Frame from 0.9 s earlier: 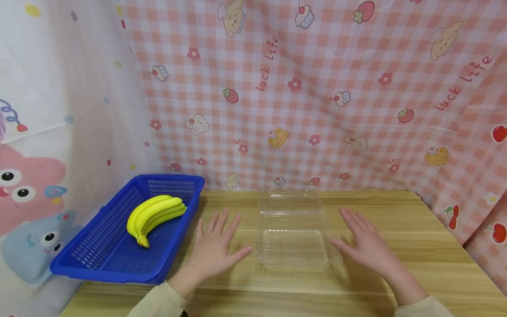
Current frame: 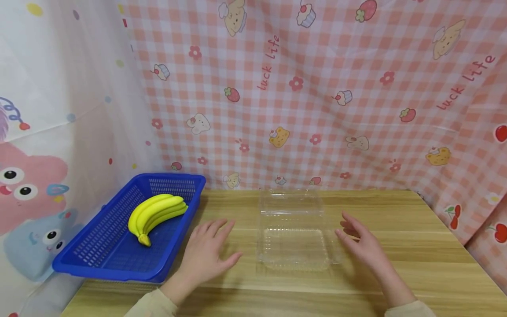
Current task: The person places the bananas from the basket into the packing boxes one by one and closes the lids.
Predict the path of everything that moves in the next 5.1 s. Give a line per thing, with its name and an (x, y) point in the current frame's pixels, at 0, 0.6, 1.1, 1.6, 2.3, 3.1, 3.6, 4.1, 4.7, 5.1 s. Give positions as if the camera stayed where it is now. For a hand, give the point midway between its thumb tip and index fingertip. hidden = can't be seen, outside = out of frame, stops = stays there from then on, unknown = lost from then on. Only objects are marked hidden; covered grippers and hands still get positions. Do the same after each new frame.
left hand: (238, 233) (221, 226) (205, 219) (189, 207) (181, 191) (176, 179) (174, 176) (173, 177) (173, 185) (175, 190)
right hand: (335, 219) (335, 220) (333, 221) (330, 223) (327, 226) stops

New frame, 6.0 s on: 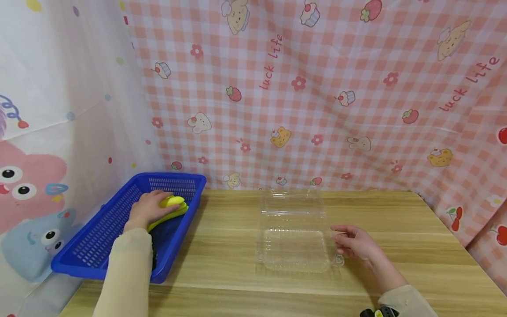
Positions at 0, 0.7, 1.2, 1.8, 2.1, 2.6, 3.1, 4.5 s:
bunch of yellow bananas: (159, 213) (162, 216) (162, 216) (162, 217) (162, 216) (161, 213) (161, 206) (175, 183)
left hand: (178, 197) (182, 202) (182, 205) (182, 206) (180, 204) (179, 200) (178, 194) (193, 179)

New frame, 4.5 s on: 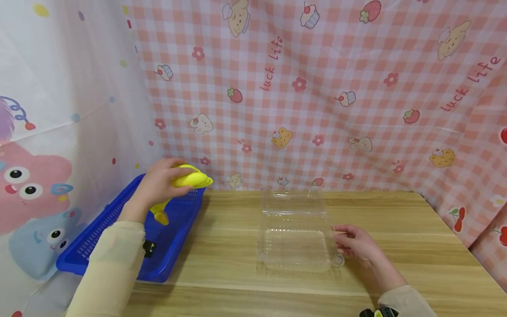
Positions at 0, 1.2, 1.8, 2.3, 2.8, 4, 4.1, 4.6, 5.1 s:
bunch of yellow bananas: (177, 183) (224, 187) (248, 195) (268, 202) (288, 209) (301, 235) stops
left hand: (195, 179) (240, 189) (261, 198) (282, 205) (301, 212) (314, 237) (314, 238) (315, 241) (315, 242)

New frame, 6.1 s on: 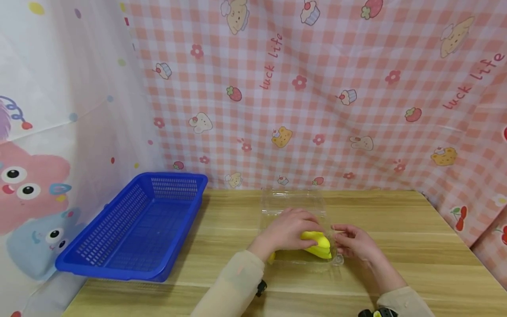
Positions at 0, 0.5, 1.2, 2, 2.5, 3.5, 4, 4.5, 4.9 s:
left hand: (316, 233) (308, 225) (287, 214) (261, 204) (256, 204) (258, 201) (258, 200) (259, 197) (256, 194)
right hand: (327, 228) (327, 228) (330, 225) (333, 213) (333, 209) (328, 203) (325, 203) (325, 198) (325, 196)

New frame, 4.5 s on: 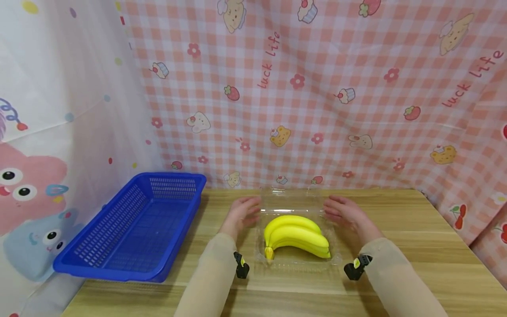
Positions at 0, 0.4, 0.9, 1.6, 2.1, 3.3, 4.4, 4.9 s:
left hand: (258, 196) (255, 194) (256, 190) (257, 189) (256, 194) (254, 206) (255, 221) (254, 225)
right hand: (323, 197) (324, 195) (323, 190) (323, 190) (326, 194) (328, 207) (329, 223) (330, 227)

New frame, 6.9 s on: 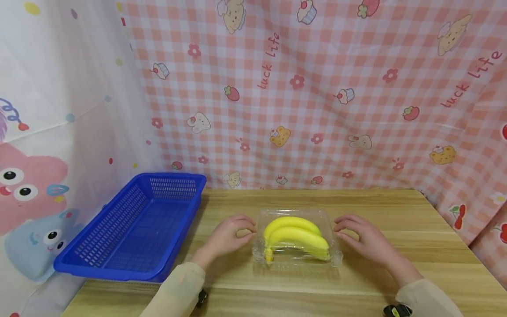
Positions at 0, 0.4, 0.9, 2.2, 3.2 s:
left hand: (254, 231) (254, 232) (251, 231) (255, 239) (257, 244)
right hand: (331, 230) (332, 230) (333, 227) (332, 240) (330, 248)

